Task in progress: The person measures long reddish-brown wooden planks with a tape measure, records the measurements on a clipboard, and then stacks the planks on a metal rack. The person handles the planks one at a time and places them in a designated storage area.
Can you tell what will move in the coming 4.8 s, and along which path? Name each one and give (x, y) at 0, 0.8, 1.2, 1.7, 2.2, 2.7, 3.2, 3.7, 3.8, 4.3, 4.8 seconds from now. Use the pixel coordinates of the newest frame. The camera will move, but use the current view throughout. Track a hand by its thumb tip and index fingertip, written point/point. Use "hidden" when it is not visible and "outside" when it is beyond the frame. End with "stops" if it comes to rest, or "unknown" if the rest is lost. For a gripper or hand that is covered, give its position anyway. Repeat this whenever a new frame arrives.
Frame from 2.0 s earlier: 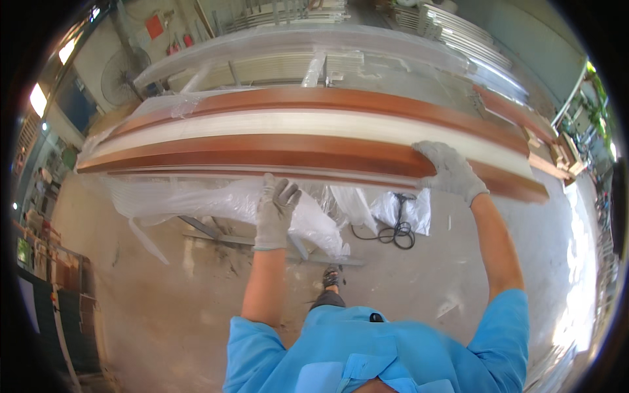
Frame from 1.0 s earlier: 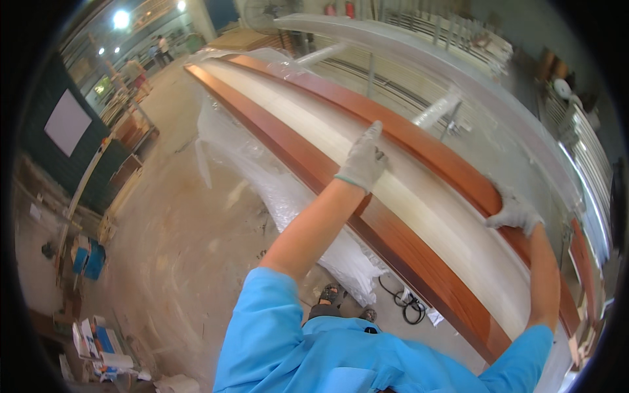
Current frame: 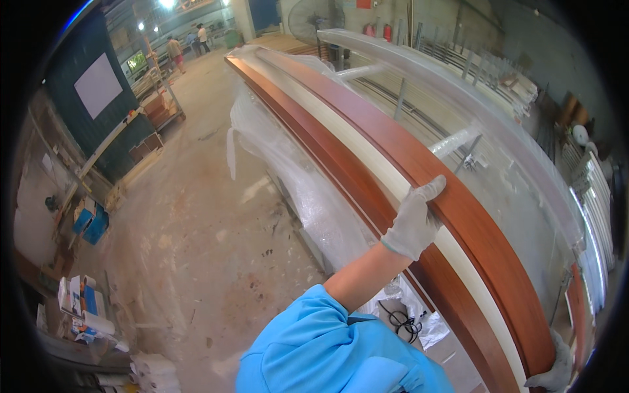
long reddish-brown plank: (457, 211) (335, 252) (272, 337) (184, 360) (171, 194) (244, 139) (264, 101) (365, 195) (373, 203) (368, 206) (302, 128)
long reddish-brown plank: (418, 257) (418, 257) (418, 257) (418, 257) (418, 257) (418, 257) (418, 257) hidden hidden hidden (302, 151)
left hand: (437, 176)/(443, 175) (322, 214)/(344, 194) outside/(262, 303) (272, 351)/(285, 322) (226, 214)/(225, 183) (272, 141)/(283, 121) (267, 109)/(281, 95) (262, 95)/(271, 81) (261, 96)/(271, 81) (259, 95)/(272, 80) (267, 110)/(279, 116)
right hand: (527, 382)/(546, 331) outside (308, 385)/(369, 365) outside unknown

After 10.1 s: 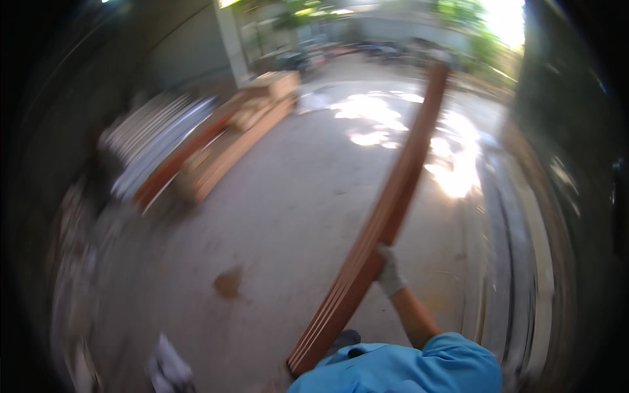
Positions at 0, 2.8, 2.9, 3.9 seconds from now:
long reddish-brown plank: (374, 246) (152, 207) (151, 206) (101, 222)
long reddish-brown plank: (369, 243) (151, 206) (150, 205) (100, 221)
left hand: (305, 365)/(288, 349) (132, 242)/(138, 234) (131, 239)/(137, 231) (88, 237)/(92, 235)
right hand: (382, 246)/(372, 241) (170, 181)/(170, 178) (169, 181)/(169, 178) (126, 192)/(125, 192)

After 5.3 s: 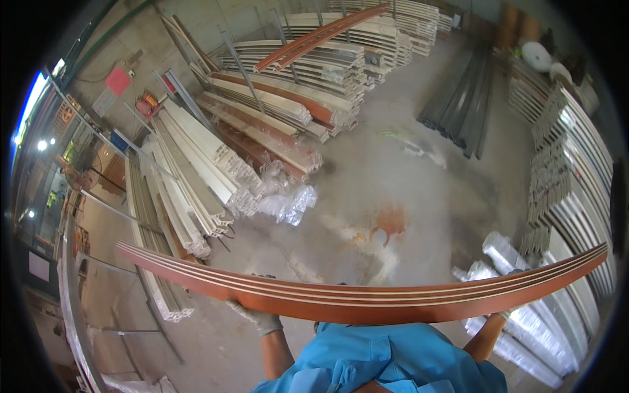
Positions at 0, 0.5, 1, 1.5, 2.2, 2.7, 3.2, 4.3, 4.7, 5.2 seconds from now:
long reddish-brown plank: (369, 305) (372, 158) (384, 90) (382, 51) (385, 30) (369, 29) (363, 30) (347, 43) (335, 83) (335, 83)
long reddish-brown plank: (369, 296) (368, 153) (381, 88) (380, 50) (383, 29) (368, 28) (362, 30) (347, 43) (335, 83) (335, 83)
left hand: (225, 303)/(239, 276) (270, 186)/(279, 177) (317, 114)/(316, 113) (320, 73)/(316, 78) (336, 44)/(332, 52) (326, 43)/(325, 49) (327, 43)/(326, 48) (336, 41)/(336, 48) (378, 44)/(375, 50) (388, 52)/(387, 59)
right hand: (529, 279)/(523, 272) (508, 121)/(501, 118) (466, 67)/(462, 68) (428, 40)/(427, 40) (413, 24)/(404, 24) (390, 21)/(381, 23) (378, 21)/(372, 26) (376, 22)/(376, 27) outside/(367, 2) outside

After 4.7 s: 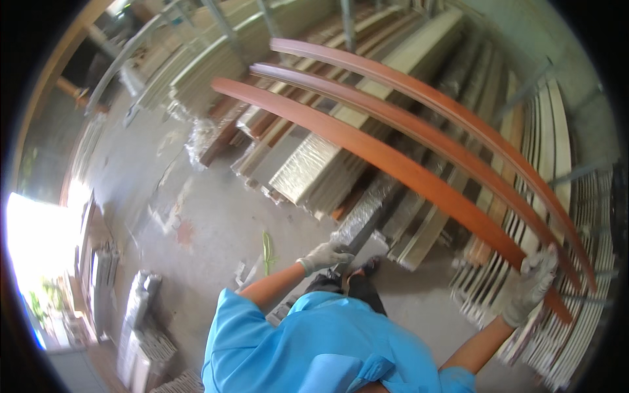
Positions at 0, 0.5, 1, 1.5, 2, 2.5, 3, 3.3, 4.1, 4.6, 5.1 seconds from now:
long grooved reddish-brown plank: (452, 108) (452, 108) (452, 108) (452, 108) (486, 134) (478, 128) (494, 160) (515, 181) (489, 146) (515, 142) (496, 196)
left hand: (351, 257)/(347, 248) (307, 274)/(304, 269) (390, 290)/(387, 282) (387, 253)/(379, 244) (440, 247)/(427, 241) (471, 223)/(459, 219) (450, 99)/(453, 110) (444, 92)/(439, 107) (465, 119)/(462, 117) (477, 106)/(476, 93) (398, 175)/(413, 135)

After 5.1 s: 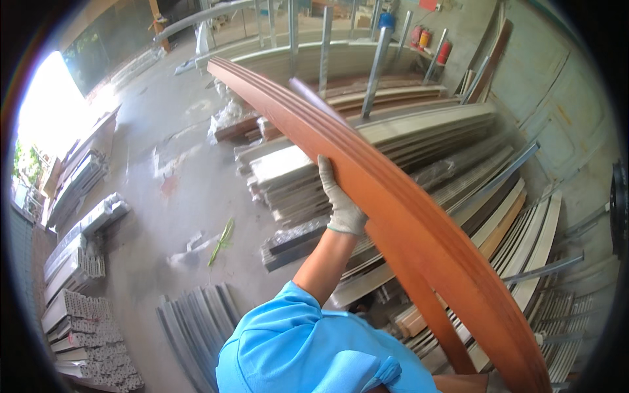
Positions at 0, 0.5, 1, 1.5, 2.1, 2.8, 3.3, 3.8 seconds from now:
long grooved reddish-brown plank: (413, 226) (344, 307) (394, 352) (373, 341) (404, 344) (373, 268) (343, 231) (380, 276)
left hand: (316, 160)/(349, 147) (236, 200)/(265, 185) (239, 197)/(263, 188) (246, 197)/(265, 192) (284, 177)/(286, 177) (296, 165)/(301, 168) (309, 179)/(299, 181) (322, 190)/(324, 196)
right hand: (535, 352)/(538, 342) outside outside outside (438, 391)/(441, 382) (424, 350)/(423, 340) (430, 350)/(426, 348) (428, 340)/(431, 336)

